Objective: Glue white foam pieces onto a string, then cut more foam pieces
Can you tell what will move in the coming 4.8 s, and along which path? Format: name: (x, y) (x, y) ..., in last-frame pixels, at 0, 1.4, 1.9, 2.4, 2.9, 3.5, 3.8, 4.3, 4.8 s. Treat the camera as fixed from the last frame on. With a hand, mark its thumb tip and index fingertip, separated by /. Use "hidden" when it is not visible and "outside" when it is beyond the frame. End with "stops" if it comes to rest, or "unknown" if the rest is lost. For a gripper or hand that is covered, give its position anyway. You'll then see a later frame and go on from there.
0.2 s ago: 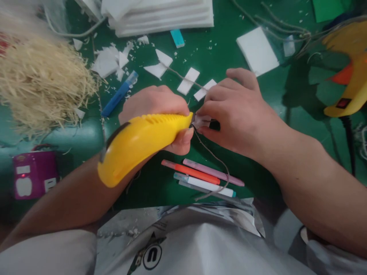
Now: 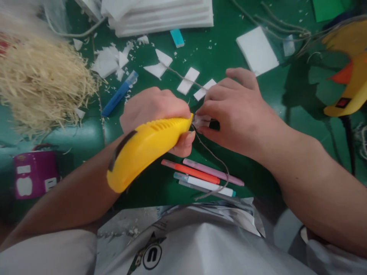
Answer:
yellow utility knife: (150, 144) (121, 126) (142, 136) (146, 139) (148, 139) (162, 152) (164, 152) (147, 145) (132, 143)
left hand: (200, 131)/(177, 126) (172, 119)/(175, 108) (194, 139)/(190, 128) (198, 138)/(193, 128) (202, 141)/(194, 129) (201, 140)/(204, 131) (200, 141)/(205, 133) (199, 145)/(192, 127) (178, 152)/(184, 125)
right hand: (202, 119)/(202, 121) (207, 120)/(203, 122) (210, 121)/(205, 126) (209, 124)/(204, 127) (210, 124)/(203, 126) (210, 121)/(205, 126) (211, 121)/(206, 128) (209, 123)/(205, 125) (215, 126)/(185, 104)

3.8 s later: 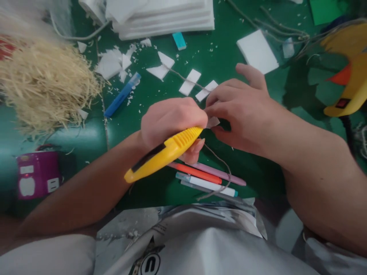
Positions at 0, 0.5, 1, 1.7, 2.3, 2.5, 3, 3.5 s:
yellow utility knife: (167, 151) (152, 144) (138, 142) (155, 135) (160, 135) (163, 138) (167, 133) (169, 146)
left hand: (203, 141)/(208, 133) (203, 144)/(196, 127) (184, 151)/(188, 125) (204, 143)/(203, 130) (204, 137)/(203, 129) (203, 139)/(205, 131) (209, 141)/(204, 130) (207, 150)/(205, 122)
right hand: (213, 122)/(208, 129) (211, 123)/(207, 125) (217, 126)/(188, 104) (219, 125)/(191, 112) (221, 127)/(190, 118) (218, 130)/(189, 117) (215, 127)/(194, 122) (216, 127)/(193, 119)

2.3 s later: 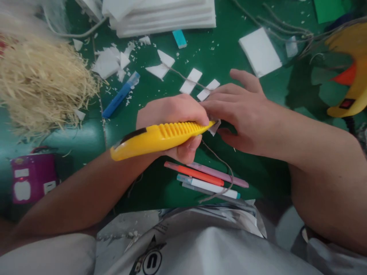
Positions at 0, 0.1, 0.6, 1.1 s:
yellow utility knife: (162, 137) (165, 141) (168, 136) (171, 149)
left hand: (208, 140)/(206, 131) (207, 142)/(209, 134) (213, 144)/(207, 132) (211, 154)/(208, 123)

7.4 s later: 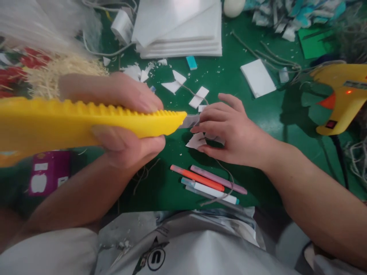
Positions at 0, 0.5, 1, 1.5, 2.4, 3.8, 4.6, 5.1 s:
yellow utility knife: hidden hidden hidden (159, 126) (167, 125) (180, 131) (185, 139) (178, 122)
string with white foam pieces (fishbone shape): (202, 108) (205, 119) (223, 103) (223, 103) (219, 102) (220, 102) (218, 99) (221, 100)
right hand: (200, 142)/(193, 138) (204, 136)/(192, 134) (221, 101)/(223, 86) (219, 97)/(225, 91) (231, 88)/(228, 89) (231, 89)/(227, 88) (231, 96)/(225, 98) (234, 91)/(230, 92)

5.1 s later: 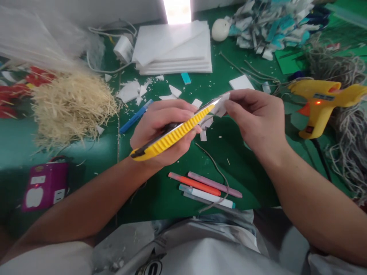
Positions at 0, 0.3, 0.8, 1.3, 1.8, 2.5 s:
yellow utility knife: (175, 134) (172, 129) (167, 122) stops
string with white foam pieces (fishbone shape): (213, 112) (208, 121) stops
right hand: (223, 103)/(220, 104) (222, 103)/(218, 104) (222, 105)/(215, 105) (221, 106)/(213, 105) stops

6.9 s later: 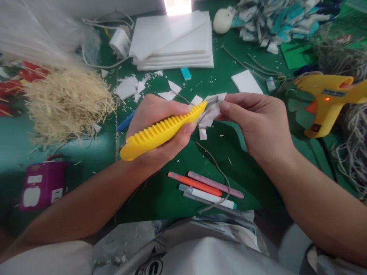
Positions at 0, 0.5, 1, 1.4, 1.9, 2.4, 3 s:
yellow utility knife: (165, 130) (167, 135) (169, 137) (180, 153) (169, 128) (163, 122) (163, 120)
string with white foam pieces (fishbone shape): (209, 115) (210, 114) (209, 115) (209, 105) (210, 121) stops
left hand: (190, 122)/(190, 115) (195, 126)/(198, 119) (198, 129)/(198, 121) (209, 146)/(208, 135) (207, 132)/(190, 120) (185, 117)/(185, 109) (197, 118)/(182, 111)
right hand: (218, 105)/(219, 102) (218, 106)/(216, 104) (218, 104)/(217, 103) (224, 102)/(221, 102) (225, 99)/(224, 100) (223, 102)/(221, 101) (221, 103)/(219, 102)

